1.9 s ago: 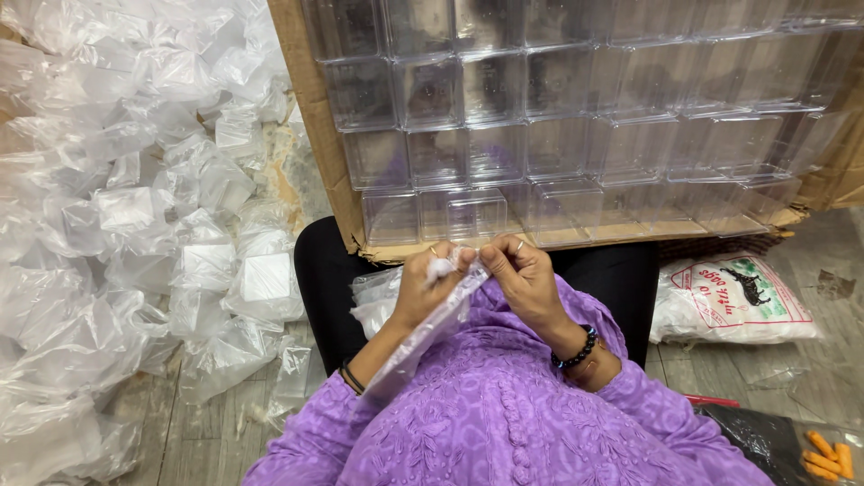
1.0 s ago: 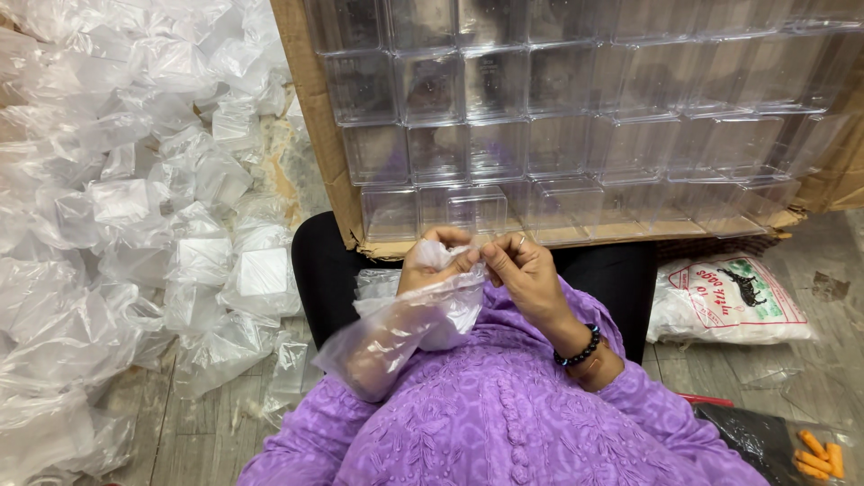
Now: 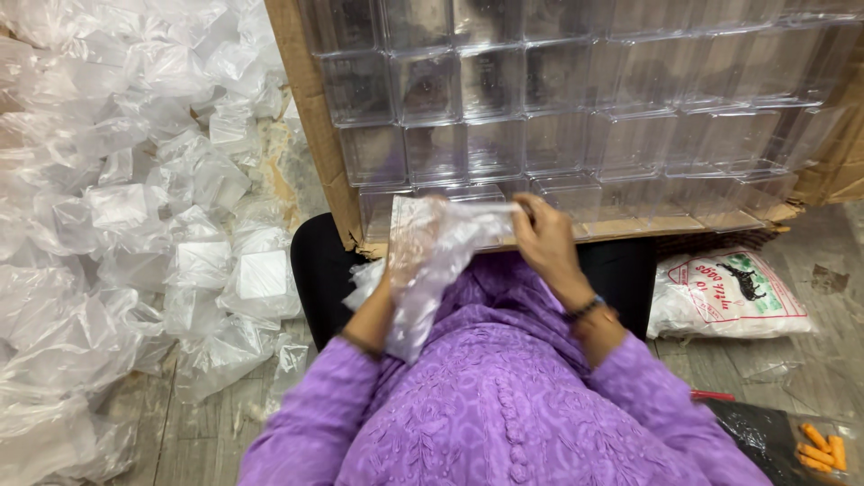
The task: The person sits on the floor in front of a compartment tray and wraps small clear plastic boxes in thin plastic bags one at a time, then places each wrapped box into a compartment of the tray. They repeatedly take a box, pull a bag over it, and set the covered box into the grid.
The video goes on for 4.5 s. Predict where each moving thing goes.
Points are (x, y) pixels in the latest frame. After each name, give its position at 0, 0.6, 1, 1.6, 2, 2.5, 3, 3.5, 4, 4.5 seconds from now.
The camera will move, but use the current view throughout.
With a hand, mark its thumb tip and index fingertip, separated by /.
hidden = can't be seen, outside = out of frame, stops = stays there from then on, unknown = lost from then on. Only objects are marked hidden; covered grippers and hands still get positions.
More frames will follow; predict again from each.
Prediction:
bunch of thin plastic bags: (409, 317) (417, 330) (375, 353) (263, 354) (404, 294) (431, 305) (436, 306) (391, 324) (419, 316) (392, 347)
clear plastic box: (475, 216) (465, 268) (407, 254) (214, 267) (202, 270) stops
thin clear plastic bag: (439, 236) (452, 278) (405, 261) (218, 262) (202, 270) stops
clear plastic box: (566, 201) (566, 201) (566, 201) (547, 220) (452, 214) (452, 213) (452, 213) (452, 213) (449, 213) (437, 265)
thin clear plastic bag: hidden hidden hidden hidden hidden (447, 278) (452, 282) (428, 293) (429, 227) (418, 277)
left hand: (450, 229)/(445, 210) (436, 248)/(446, 249) (362, 282)/(385, 279) (227, 262)/(223, 275) (387, 203)/(405, 181) (450, 235)/(444, 234) (458, 235)/(460, 251) (410, 252)/(417, 254) (432, 241)/(422, 223) (418, 279)/(426, 265)
right hand: (515, 213)/(511, 205) (494, 239)/(489, 240) (469, 239)/(469, 227) (540, 238)/(551, 191) (460, 211)/(465, 174) (477, 230)/(471, 225) (482, 235)/(479, 240) (506, 256)/(503, 245) (488, 211)/(488, 223) (479, 224)/(464, 217)

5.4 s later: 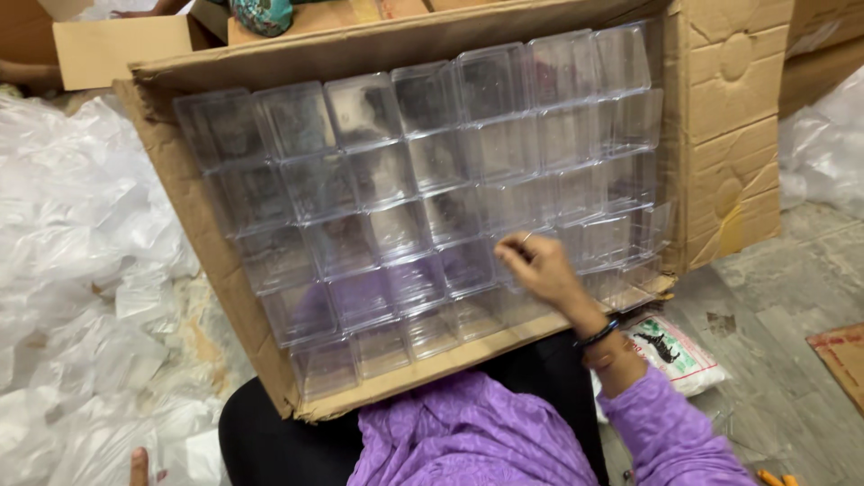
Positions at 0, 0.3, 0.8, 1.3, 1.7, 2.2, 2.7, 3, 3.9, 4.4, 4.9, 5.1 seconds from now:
bunch of thin plastic bags: hidden hidden (381, 207) (331, 295) (296, 482) outside (393, 456) (383, 458) (387, 473) outside (388, 475) outside
clear plastic box: (494, 81) (494, 81) (481, 93) (364, 203) (357, 363) (363, 363) (359, 369) stops
clear plastic box: (563, 70) (563, 70) (545, 78) (449, 180) (416, 343) (425, 345) (423, 357) (405, 363) (412, 380) (425, 341) stops
clear plastic box: (622, 59) (622, 59) (607, 64) (539, 157) (471, 324) (480, 328) (462, 389) (449, 393) (440, 397) (424, 399) (436, 402) (437, 407)
left hand: (153, 407)/(156, 418) (155, 367)/(140, 376) (452, 106)/(433, 112) (345, 229)/(320, 217) (341, 374)/(317, 367) (333, 390)/(321, 378) (437, 389)/(423, 324) (381, 387)/(387, 329) (421, 376)/(414, 338) (448, 449)/(407, 342) (429, 418)/(408, 344) (432, 426)/(412, 354)
right hand: (500, 252)/(500, 246) (616, 139)/(620, 137) (590, 65)/(629, 57) (529, 185)/(577, 141) (458, 338)/(477, 291) (462, 354)/(487, 289) (462, 429)/(455, 336) (452, 428)/(453, 337) (445, 436)/(439, 348) (460, 443)/(439, 364) (450, 437)/(436, 360) (446, 450)/(440, 371)

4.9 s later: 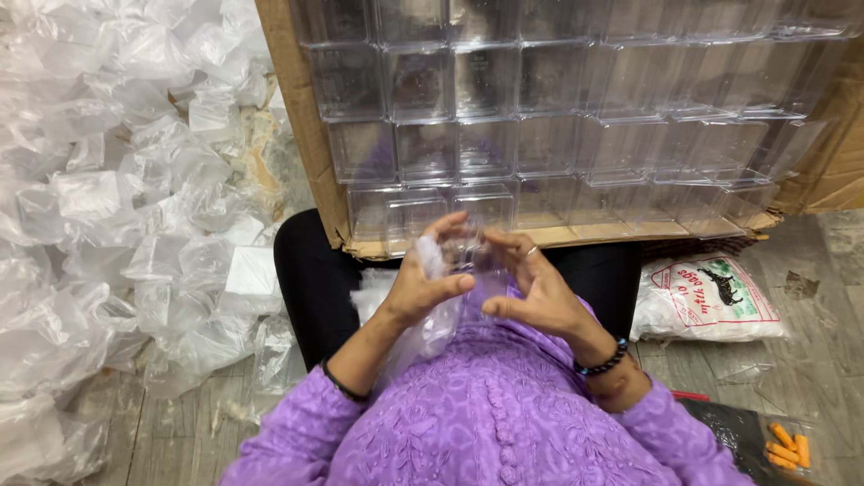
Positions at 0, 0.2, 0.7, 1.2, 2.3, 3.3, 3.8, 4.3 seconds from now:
bunch of thin plastic bags: (421, 324) (423, 336) (421, 315) (406, 312) (419, 311) (395, 341) (371, 328) (361, 329)
clear plastic box: (416, 221) (416, 221) (416, 221) (417, 221) (418, 219) (418, 219) (418, 219) (393, 244)
clear plastic box: (483, 270) (480, 277) (500, 260) (537, 214) stops
thin clear plastic bag: hidden hidden hidden hidden (442, 285) (416, 302) (396, 286) (353, 274)
left hand: (472, 285)/(463, 215) (471, 294)/(464, 227) (454, 253)/(460, 223) (423, 219)/(442, 228) (448, 248)/(443, 250) (416, 274)/(425, 294) (373, 244)/(387, 244) (344, 242)/(362, 239)
right hand: (486, 308)/(488, 236) (478, 319)/(488, 249) (539, 262)/(541, 229) (542, 229)/(563, 218) (481, 241)/(475, 235) (457, 248)/(447, 265) (455, 243)/(454, 228) (434, 229)/(435, 236)

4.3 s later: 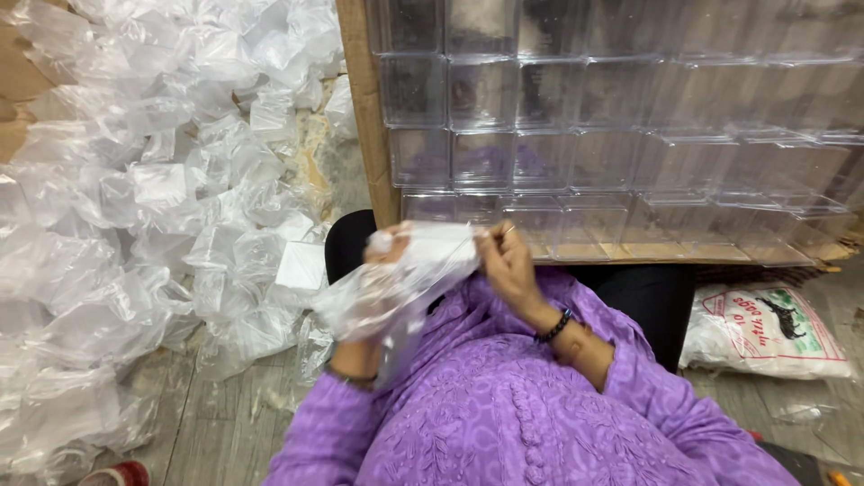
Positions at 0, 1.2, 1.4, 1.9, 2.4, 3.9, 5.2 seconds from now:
bunch of thin plastic bags: (398, 331) (255, 332) (360, 312) (444, 306) (452, 314) (451, 336) (389, 286)
clear plastic box: (439, 250) (233, 232) (224, 250) hidden hidden hidden hidden
clear plastic box: (529, 224) (529, 224) (529, 224) (529, 224) (529, 224) (502, 279) hidden
clear plastic box: (594, 224) (594, 224) (594, 224) (594, 224) (594, 224) (594, 224) (518, 223)
thin clear plastic bag: (398, 277) (234, 232) (224, 250) hidden hidden hidden hidden
thin clear plastic bag: hidden hidden hidden (460, 283) (471, 291) (484, 281) hidden
left hand: (389, 245)/(405, 243) (269, 247)/(258, 256) (310, 241)/(334, 222) (440, 235)/(443, 225) (475, 253)/(463, 238) (470, 273)/(474, 250) (355, 237)/(371, 217)
right hand: (478, 238)/(479, 245) (408, 282)/(408, 275) (383, 278)/(378, 244) (473, 248)/(473, 229) (497, 245)/(491, 247) (533, 264)/(534, 272) (486, 237)/(527, 176)

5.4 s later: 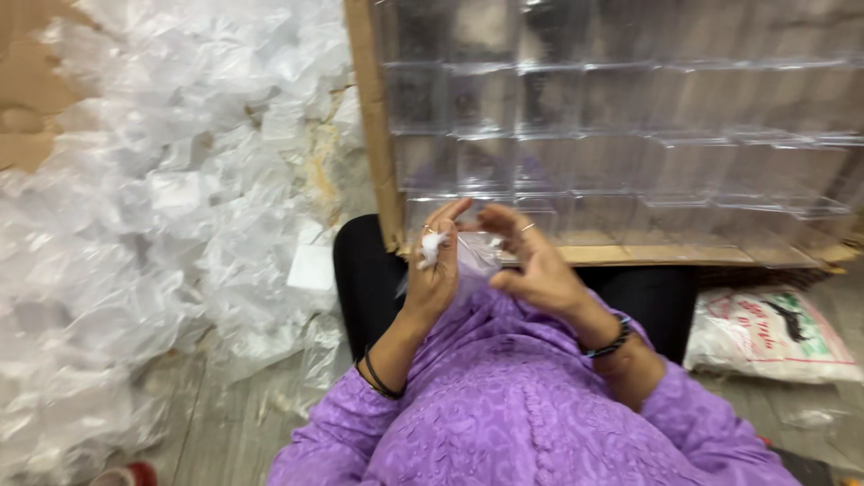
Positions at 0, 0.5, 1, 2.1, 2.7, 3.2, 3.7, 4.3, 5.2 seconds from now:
bunch of thin plastic bags: (452, 277) (470, 304) (472, 313) (464, 328) (393, 320) (440, 238) (497, 138) (498, 151) (356, 308)
clear plastic box: (520, 227) (523, 225) (523, 225) (505, 273) (365, 217) hidden hidden hidden hidden
thin clear plastic bag: hidden (485, 284) (488, 293) (482, 276) (364, 222) hidden hidden hidden hidden
clear plastic box: hidden hidden hidden hidden hidden hidden (683, 29) (614, 50) (445, 234)
clear plastic box: hidden hidden hidden hidden hidden hidden (793, 19) (746, 37) (512, 235)
clear plastic box: hidden hidden hidden hidden hidden hidden outside (863, 30) (576, 237)
left hand: (449, 225)/(464, 204) (482, 240)/(474, 254) (492, 249)/(489, 271) (485, 252)/(494, 254) (335, 252)/(340, 229) (222, 255)/(191, 278) (621, 61)/(604, 44) (581, 80)/(553, 70) (432, 241)/(412, 229)
right hand: (493, 268)/(497, 211) (506, 249)/(500, 241) (515, 248)/(511, 259) (542, 255)/(540, 262) (479, 267)/(484, 262) (573, 210)/(579, 208) outside (801, 69)/outside (576, 250)/(610, 228)

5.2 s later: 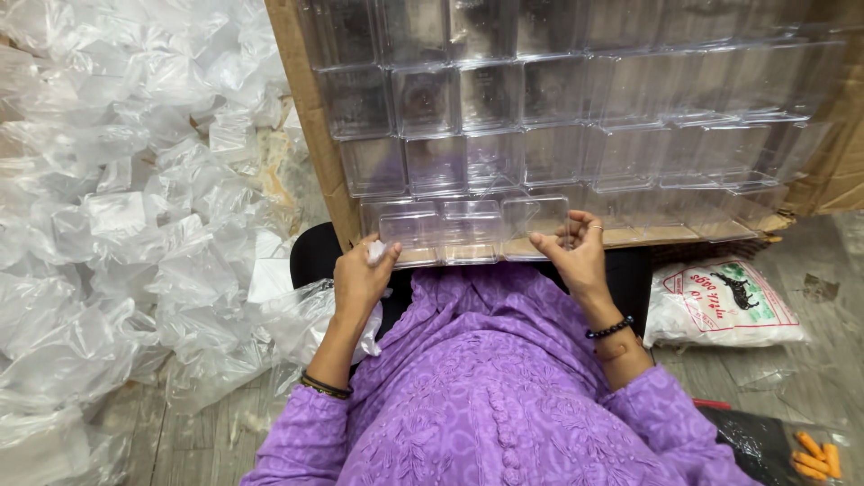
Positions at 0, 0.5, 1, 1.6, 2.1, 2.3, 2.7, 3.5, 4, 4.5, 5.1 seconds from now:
bunch of thin plastic bags: (324, 317) (442, 319) (431, 314) (422, 324) (401, 184) (413, 158) (350, 204) (420, 277) (429, 288) (439, 302) (434, 310)
clear plastic box: (536, 225) (498, 257) (481, 255) (484, 282) (552, 277) (556, 272) (538, 219) (527, 226) (531, 220) stops
left hand: (396, 243)/(375, 232) (491, 261)/(481, 202) (488, 285)/(474, 219) (465, 247)/(485, 232) (508, 185)/(504, 181) (509, 171)/(510, 172) (395, 125)/(388, 113) (468, 226)/(461, 211) (415, 204)/(441, 197) (448, 220)/(455, 228) (453, 250)/(449, 244)
right hand: (538, 238)/(569, 214) (508, 267)/(517, 210) (479, 295)/(499, 227) (489, 327)/(492, 246) (539, 312)/(566, 262) (539, 302)/(567, 253) (507, 238)/(546, 191) (510, 234)/(515, 207) (501, 182)/(517, 157) (484, 237)/(480, 229) (474, 245)/(467, 244)

